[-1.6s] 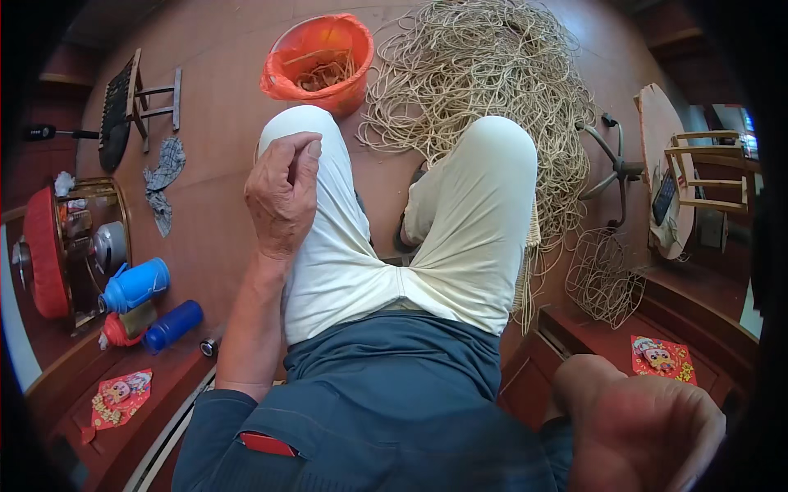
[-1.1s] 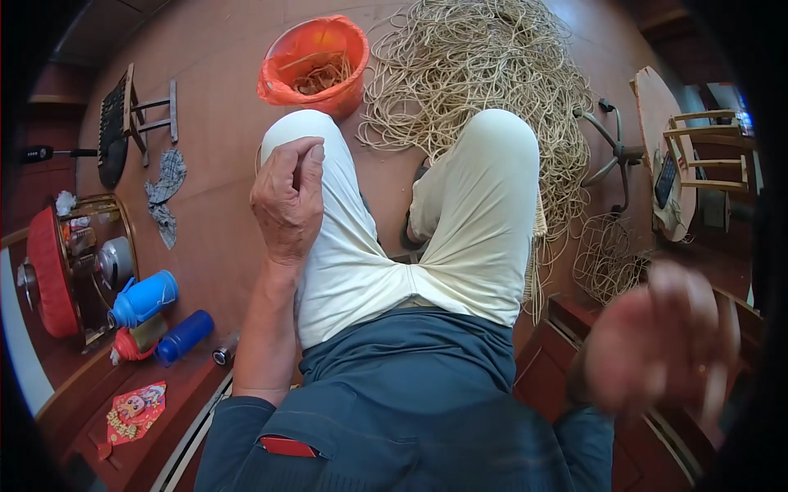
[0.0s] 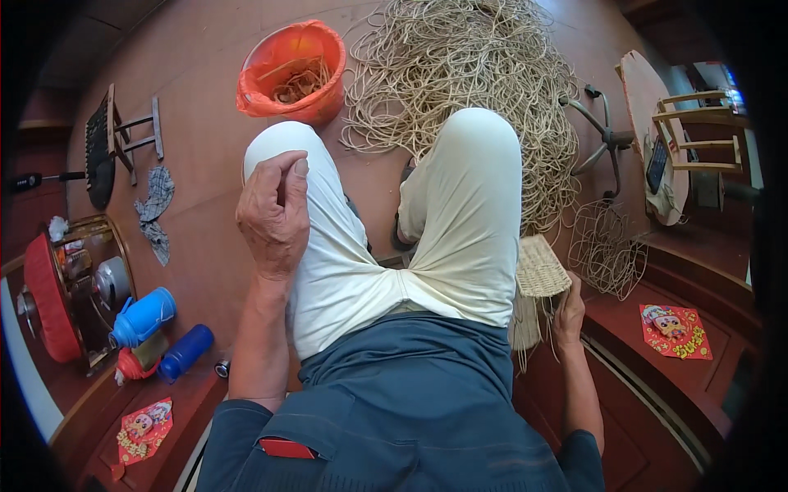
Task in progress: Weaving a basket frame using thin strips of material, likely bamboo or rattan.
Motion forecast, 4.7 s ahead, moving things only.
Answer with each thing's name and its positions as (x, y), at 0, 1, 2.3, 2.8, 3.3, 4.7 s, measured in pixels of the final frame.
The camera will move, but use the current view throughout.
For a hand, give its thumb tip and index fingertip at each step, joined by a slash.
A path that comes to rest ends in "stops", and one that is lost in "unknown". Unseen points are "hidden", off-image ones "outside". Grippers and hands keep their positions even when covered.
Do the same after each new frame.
partly woven basket: (534, 293) (527, 344) (532, 359) stops
wire basket frame: (606, 250) (606, 250) (606, 250) (607, 246) (606, 251) (562, 42)
left hand: (301, 164)/(300, 156) (301, 158)/(300, 150) (273, 153)/(270, 141) (259, 158)/(257, 144) (280, 161)/(280, 148) (358, 181)/(357, 158)
right hand: (565, 286)/(566, 271) (561, 323)/(556, 323) (582, 289)/(594, 284) (592, 273)/(611, 264) (586, 272)/(599, 266) (539, 200)/(536, 171)

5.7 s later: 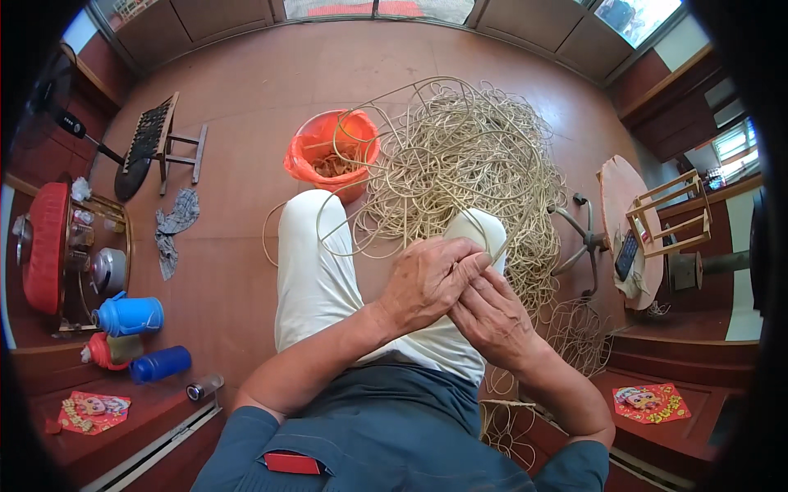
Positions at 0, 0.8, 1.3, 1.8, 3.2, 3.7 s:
wire basket frame: (400, 172) (458, 197) (429, 210) (395, 247) (372, 245) (372, 245)
left hand: (485, 260)/(478, 257) (483, 235)/(470, 240) (387, 241)/(386, 250) (351, 289)/(354, 302) (274, 264)/(285, 270) (251, 293)/(262, 294)
right hand: (457, 311)/(446, 292) (507, 279)/(513, 265) (459, 276)/(447, 265) (424, 316)/(421, 312) (504, 252)/(508, 246) (477, 217)/(478, 215)

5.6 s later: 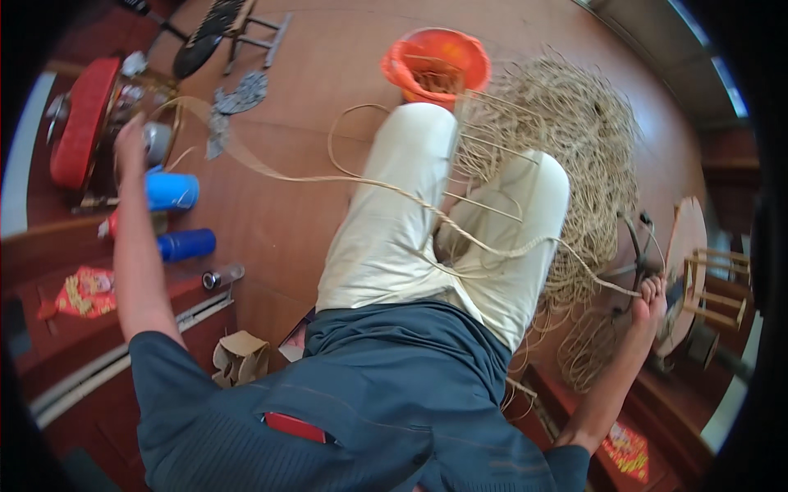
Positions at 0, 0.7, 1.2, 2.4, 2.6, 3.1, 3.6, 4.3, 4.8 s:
long rattan strand: (425, 207) (408, 172) (308, 139) (366, 227) (355, 236) (356, 235) (363, 231) (369, 232) (375, 233)
left hand: (141, 113)/(139, 117) (533, 298)/(528, 294) (169, 146)/(184, 149) (500, 294)/(517, 260) (489, 298)/(495, 282) (450, 261)/(461, 254) (472, 270)/(479, 262) (472, 270)/(482, 262) (479, 271)/(488, 260)
right hand: (664, 277)/(662, 272) (659, 217)/(648, 217) (665, 216)/(656, 212) (539, 267)/(511, 249) (516, 288)/(499, 274) (506, 279)/(502, 266) (499, 275)/(493, 260) (492, 280)/(487, 263) (501, 292)/(519, 257)

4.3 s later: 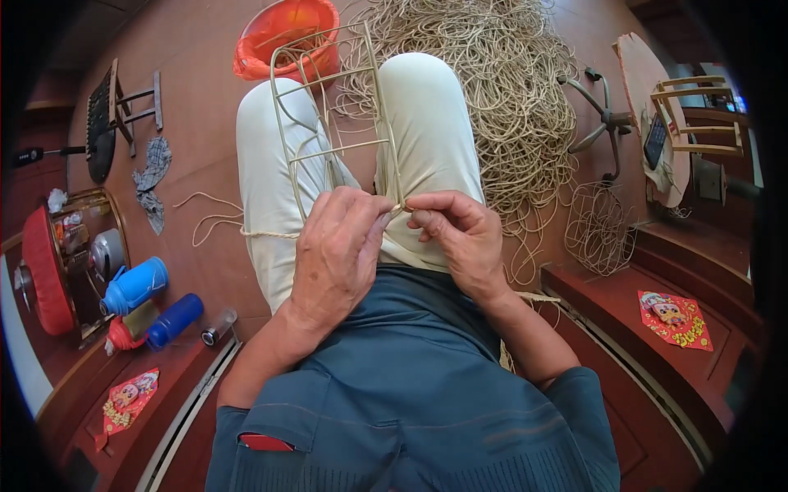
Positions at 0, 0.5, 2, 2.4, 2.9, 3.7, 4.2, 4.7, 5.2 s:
left hand: (379, 218)/(384, 205) (388, 216)/(387, 201) (377, 209)/(382, 191) (390, 208)/(391, 185) (391, 213)/(395, 188) (384, 221)/(391, 203) (385, 220)/(391, 200) (379, 226)/(385, 204) (380, 223)/(382, 205)
right hand: (417, 216)/(407, 200) (433, 224)/(432, 179) (419, 209)/(413, 198) (421, 213)/(423, 194) (426, 200)/(422, 190) (417, 201)/(416, 193) (421, 203)/(416, 195) (419, 208)/(419, 198) (415, 208)/(423, 199)

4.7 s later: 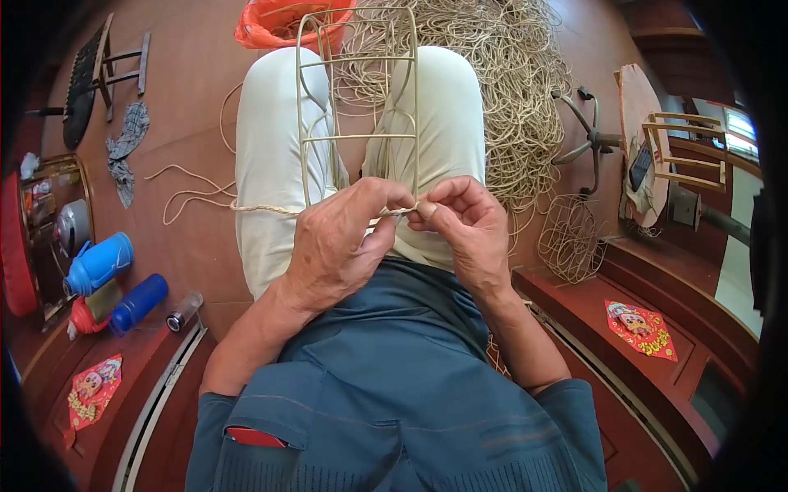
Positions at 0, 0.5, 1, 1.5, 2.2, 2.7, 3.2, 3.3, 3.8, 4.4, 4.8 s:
wire basket frame: (358, 111) (358, 112) (359, 112) (343, 94) (349, 93) (353, 94) (355, 94) (357, 92) stops
long rattan strand: (259, 208) (256, 206) (254, 207) (245, 186) (276, 171) (271, 178) (269, 178) (273, 174) (252, 242) (281, 222) (244, 194)
left hand: (386, 217)/(400, 195) (389, 214)/(396, 196) (374, 213)/(381, 200) (370, 191)/(373, 183) (401, 202)/(400, 200) (426, 174)/(429, 176) (415, 173)/(422, 187) (380, 208)/(383, 214) (148, 315)/(142, 310) (189, 235)/(190, 200) (142, 224)/(143, 211)
right hand: (427, 203)/(427, 192) (423, 203)/(431, 194) (421, 201)/(440, 197) (413, 154)/(432, 156) (417, 150)/(437, 149) (422, 153)/(422, 140) (417, 161)/(412, 147) (415, 161)/(413, 151) (415, 158)/(418, 152) (421, 159)/(424, 154) (422, 155)/(421, 148)

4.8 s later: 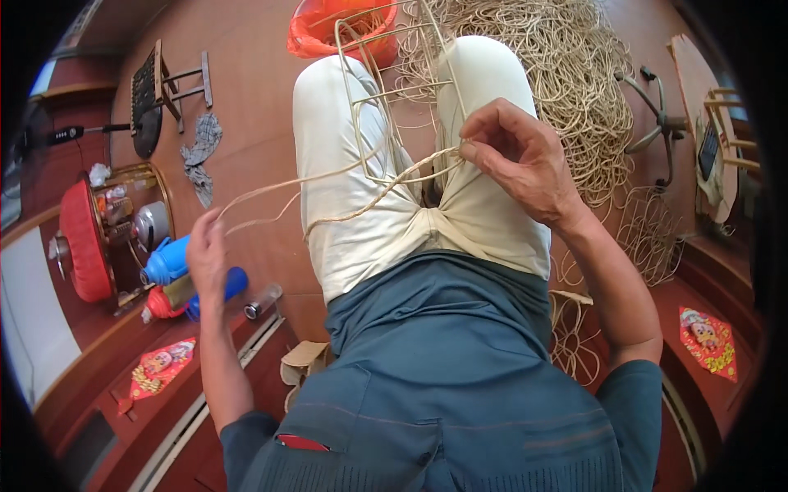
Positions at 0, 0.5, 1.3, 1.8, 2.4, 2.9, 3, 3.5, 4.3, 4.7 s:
long rattan strand: (308, 197) (337, 201) (338, 195) (350, 176) (324, 219) (334, 225) (345, 224) (318, 212) (339, 165) (334, 159)
left hand: (216, 227)/(216, 216) (205, 259)/(207, 253) (452, 200)/(445, 165) (494, 214)/(480, 231) (235, 282)/(227, 282) (191, 300)/(188, 290) (229, 249)/(224, 228) (234, 246)/(233, 233) (415, 226)/(416, 186) (449, 188)/(449, 166)
right hand: (471, 148)/(469, 141) (476, 153)/(461, 147) (481, 154)/(466, 147) (484, 162)/(463, 151) (458, 169)/(466, 151) (454, 172)/(463, 154) (457, 171)/(467, 154) (458, 165)/(469, 154) (457, 155)/(452, 145) (470, 160)/(460, 151)

